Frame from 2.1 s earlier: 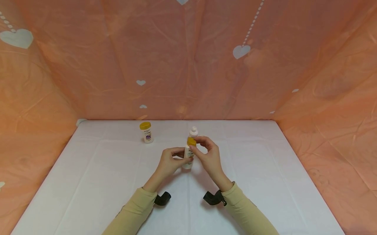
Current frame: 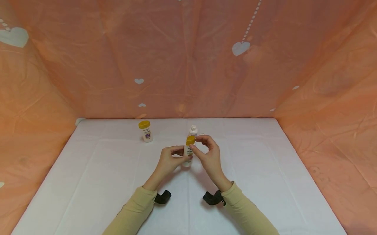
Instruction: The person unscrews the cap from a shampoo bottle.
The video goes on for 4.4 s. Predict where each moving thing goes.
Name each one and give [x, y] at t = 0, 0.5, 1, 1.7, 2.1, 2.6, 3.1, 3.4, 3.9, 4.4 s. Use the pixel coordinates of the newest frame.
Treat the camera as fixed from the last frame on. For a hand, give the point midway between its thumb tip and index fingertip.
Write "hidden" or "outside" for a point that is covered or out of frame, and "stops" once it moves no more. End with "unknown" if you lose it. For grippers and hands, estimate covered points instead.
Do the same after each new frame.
white shampoo bottle with green label: [188, 155] [188, 155] [189, 155] [189, 156] [188, 155] [187, 155] [187, 151] [188, 148] [191, 145] [193, 144]
yellow bottle cap: [190, 140] [191, 140] [192, 140] [193, 139] [201, 134] [210, 133] [213, 138] [212, 141] [209, 144] [207, 146]
left hand: [188, 153] [189, 153] [189, 154] [189, 155] [188, 154] [186, 154] [187, 149] [187, 147] [190, 144] [192, 144]
right hand: [191, 142] [189, 141] [189, 141] [190, 139] [198, 134] [207, 134] [211, 136] [209, 140] [206, 145] [205, 146]

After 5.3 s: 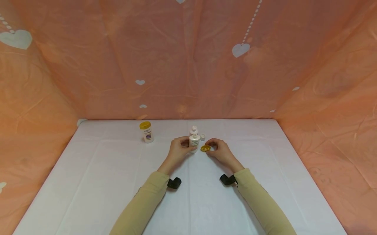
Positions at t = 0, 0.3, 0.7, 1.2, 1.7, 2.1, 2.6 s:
left hand: [193, 144] [190, 144] [178, 147] [164, 154] [144, 149] [138, 145] [141, 137]
right hand: [203, 149] [205, 147] [208, 141] [199, 133] [174, 133] [164, 132] [156, 131]

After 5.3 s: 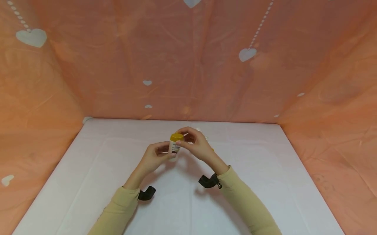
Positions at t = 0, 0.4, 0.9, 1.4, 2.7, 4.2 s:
white shampoo bottle with purple label: [174, 148] [183, 156] [188, 156] [191, 157] [192, 159] [193, 160]
yellow bottle cap: [177, 137] [185, 143] [192, 144] [196, 144] [199, 147] [199, 147]
left hand: [173, 150] [182, 157] [187, 156] [191, 157] [192, 159] [193, 161]
right hand: [174, 139] [183, 143] [193, 145] stops

